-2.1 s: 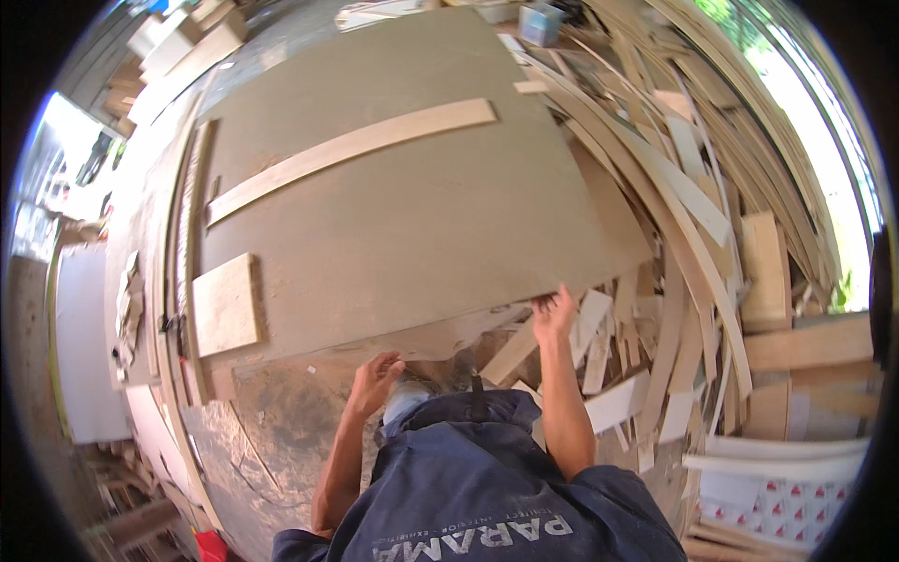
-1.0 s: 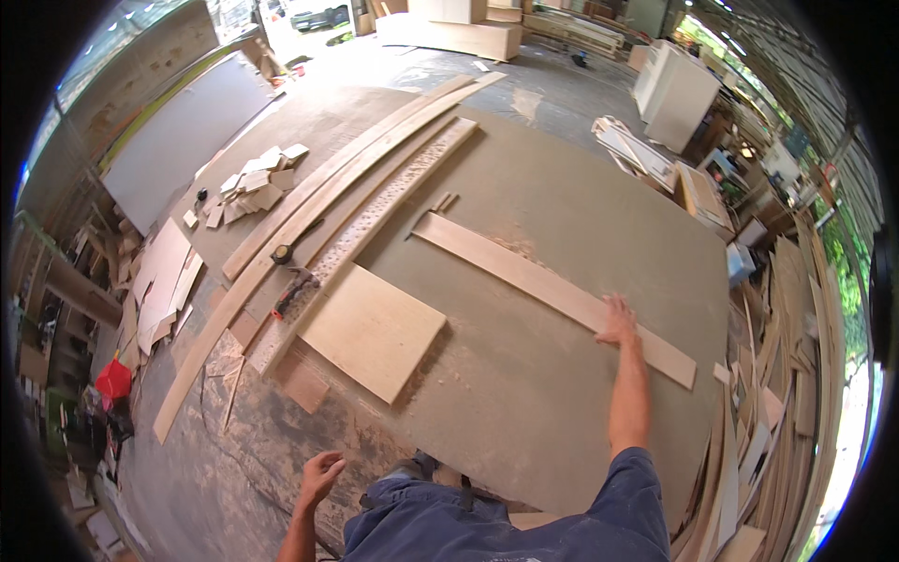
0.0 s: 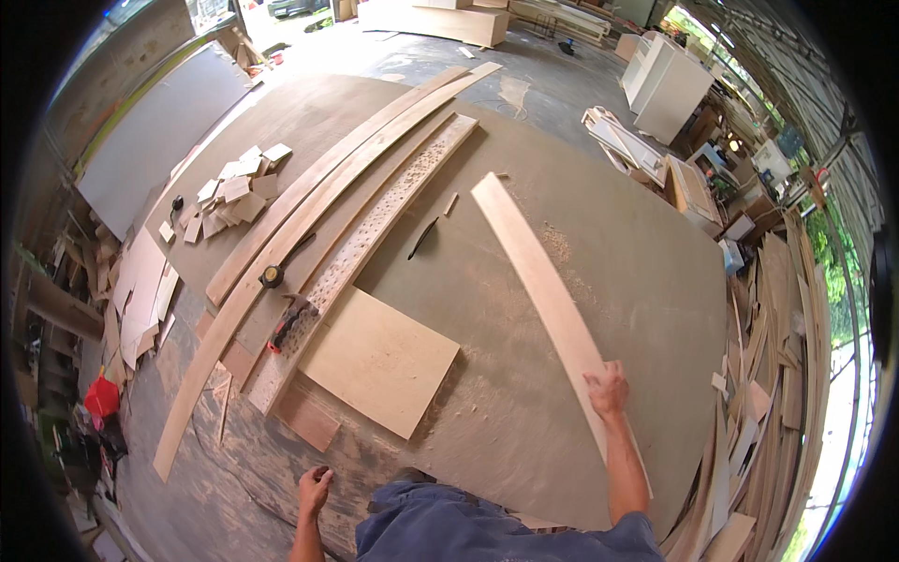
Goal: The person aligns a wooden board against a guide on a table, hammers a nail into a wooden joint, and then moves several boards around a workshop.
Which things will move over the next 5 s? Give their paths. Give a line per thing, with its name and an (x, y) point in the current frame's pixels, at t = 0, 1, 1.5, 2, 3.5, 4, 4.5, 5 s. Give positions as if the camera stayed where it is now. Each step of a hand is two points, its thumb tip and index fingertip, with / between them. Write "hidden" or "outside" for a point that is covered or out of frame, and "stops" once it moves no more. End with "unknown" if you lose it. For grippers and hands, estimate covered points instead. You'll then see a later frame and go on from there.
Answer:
medium-length pale plywood strip: (569, 326) (571, 329) (481, 283) (668, 465) (569, 551) (569, 549) (573, 555) (582, 549)
square plywood board: (379, 360) (379, 360) (379, 360) (379, 360) (379, 360) (379, 360) (379, 360) (430, 340)
left hand: (332, 473)/(329, 471) (314, 452)/(315, 456) (300, 434)/(301, 437) (342, 397)/(336, 387) (384, 370)/(381, 334) (368, 377)/(326, 327) (394, 403)/(353, 341) (411, 375)/(406, 313)
right hand: (589, 378)/(609, 367) (560, 368)/(577, 371) (480, 292)/(495, 295) (672, 465)/(675, 473) outside outside outside outside

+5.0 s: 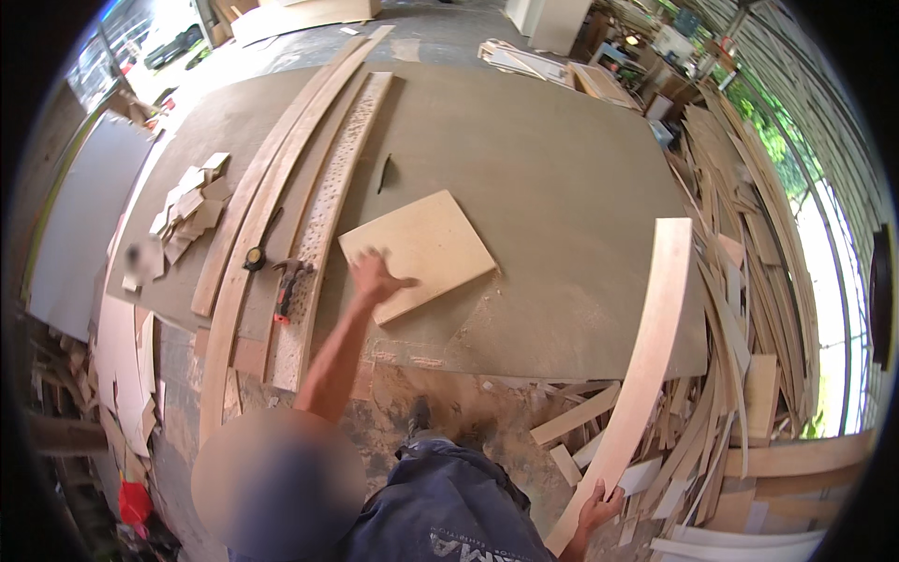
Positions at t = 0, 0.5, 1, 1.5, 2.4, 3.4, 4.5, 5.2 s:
medium-length pale plywood strip: (641, 393) (592, 426) (509, 381) (545, 385) (613, 514) (665, 372) (661, 306) (661, 306)
square plywood board: (419, 254) (422, 263) (334, 247) (221, 321) (457, 295) (548, 293) stops
claw hammer with red and black handle: (288, 288) (288, 288) (288, 288) (288, 288) (288, 288) (288, 288) (288, 288) (310, 290)
left hand: (413, 298)/(385, 247) (371, 288)/(353, 233) (282, 280)/(274, 278) (200, 376)/(201, 387) (394, 331)/(391, 345) (504, 320)/(490, 310) (325, 359)/(282, 327) (333, 363)/(300, 329)
right hand: (602, 480)/(606, 488) (557, 524)/(561, 536) (526, 491)/(537, 494) (559, 429)/(560, 417) (564, 553)/(570, 555) (652, 416)/(654, 420) (367, 339)/(374, 333) (320, 305)/(339, 299)

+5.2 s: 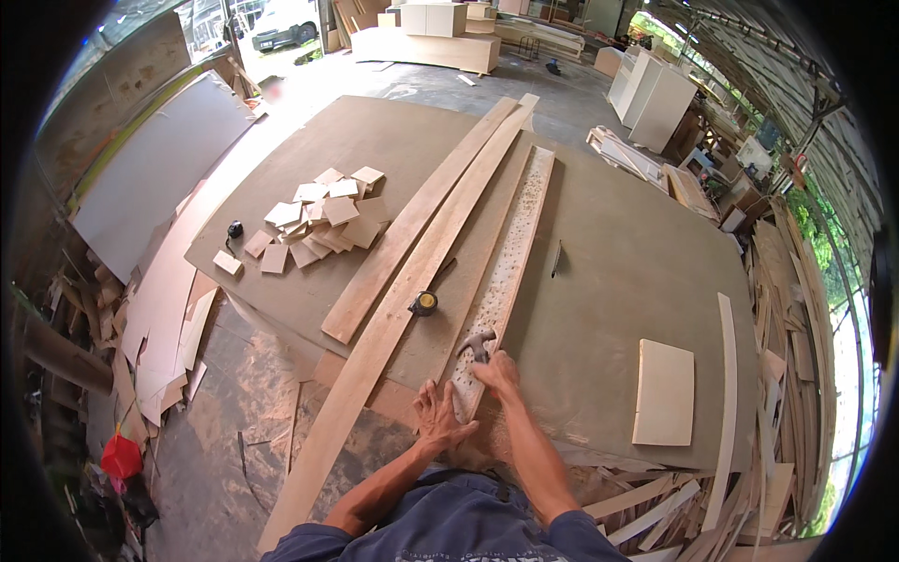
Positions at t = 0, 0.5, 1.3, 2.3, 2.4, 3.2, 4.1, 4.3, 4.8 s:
claw hammer with red and black handle: (479, 353) (568, 405) (561, 396) stops
long plywood strip: (414, 214) (414, 214) (443, 198) (413, 256) (413, 276) (660, 369) (707, 512) (731, 489) (757, 435)
extra-long plywood strip: (400, 298) (400, 298) (400, 298) (371, 339) (371, 359) hidden hidden hidden hidden
left hand: (476, 425)/(448, 385) (383, 382)/(335, 355) (357, 328)/(349, 313) (346, 429)/(312, 391) (348, 465)/(315, 428) (394, 533)/(381, 507) (704, 461)/(734, 450) (736, 439)/(761, 436) (756, 379)/(777, 362)
right hand: (475, 366)/(490, 365) (554, 412)/(567, 414) (551, 424)/(560, 417) (434, 312)/(424, 315) (419, 302)/(409, 305) (611, 455)/(604, 440) (709, 555)/(710, 550) (728, 537)/(726, 534) (738, 497)/(733, 496)

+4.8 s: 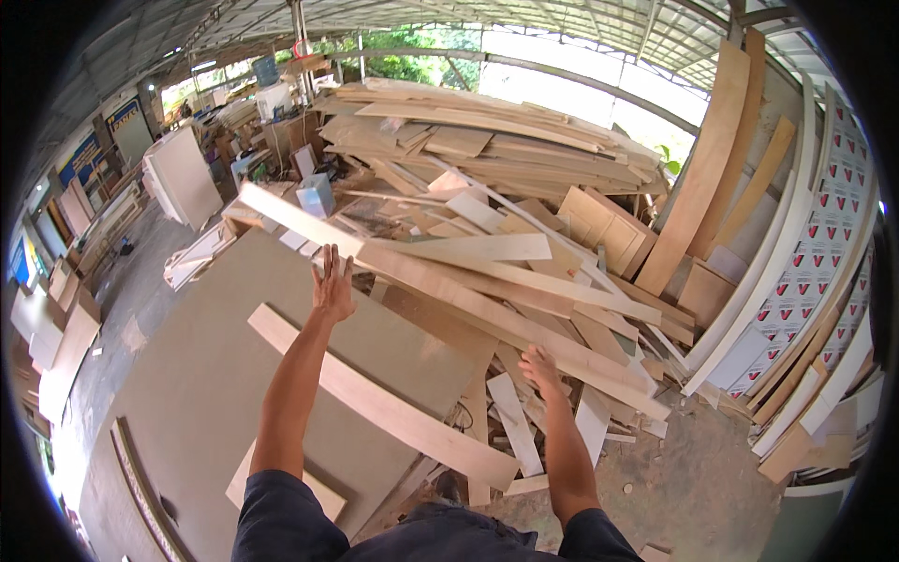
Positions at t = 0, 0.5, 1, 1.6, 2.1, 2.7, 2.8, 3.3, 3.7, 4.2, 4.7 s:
medium-length pale plywood strip: (372, 402) (372, 402) (372, 402) (361, 360) hidden hidden hidden hidden hidden hidden hidden
T-shaped wooden guide with speckled surface: (140, 492) (140, 492) (140, 492) (140, 492) (140, 492) (183, 541) (187, 537) (187, 545) (194, 542) outside (204, 530)
left hand: (354, 303)/(350, 256) (298, 506)/(275, 502) outside outside outside outside outside outside outside outside outside
right hand: (530, 353)/(531, 351) (570, 505)/(567, 506) (479, 471)/(481, 460) (489, 412)/(498, 372) (360, 450)/(360, 445) outside outside outside outside outside outside

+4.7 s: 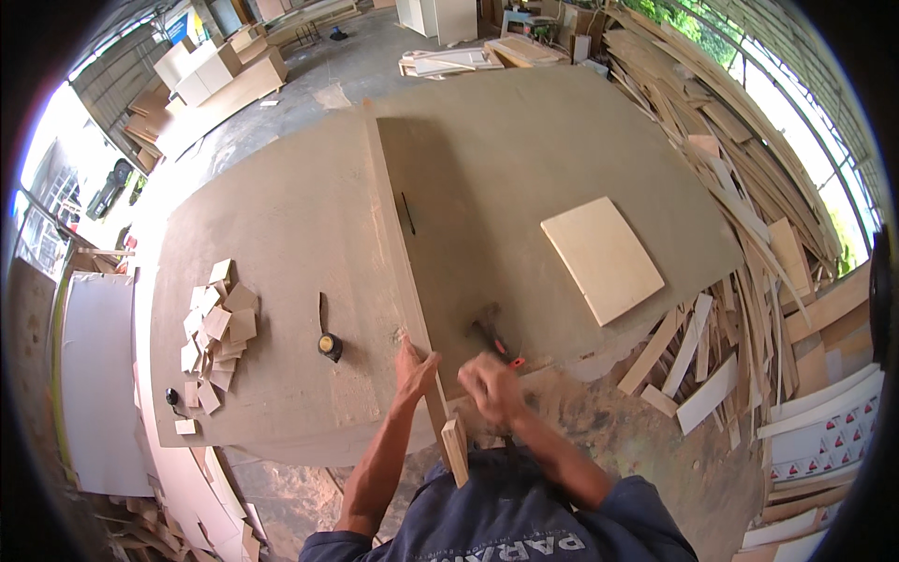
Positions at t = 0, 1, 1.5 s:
claw hammer with red and black handle: (493, 339) (478, 324) (471, 315)
left hand: (438, 346)/(408, 329) (409, 333)/(421, 333) (411, 332)/(423, 346)
right hand: (471, 375)/(476, 370) (468, 321)/(470, 329) (461, 328)/(465, 320)

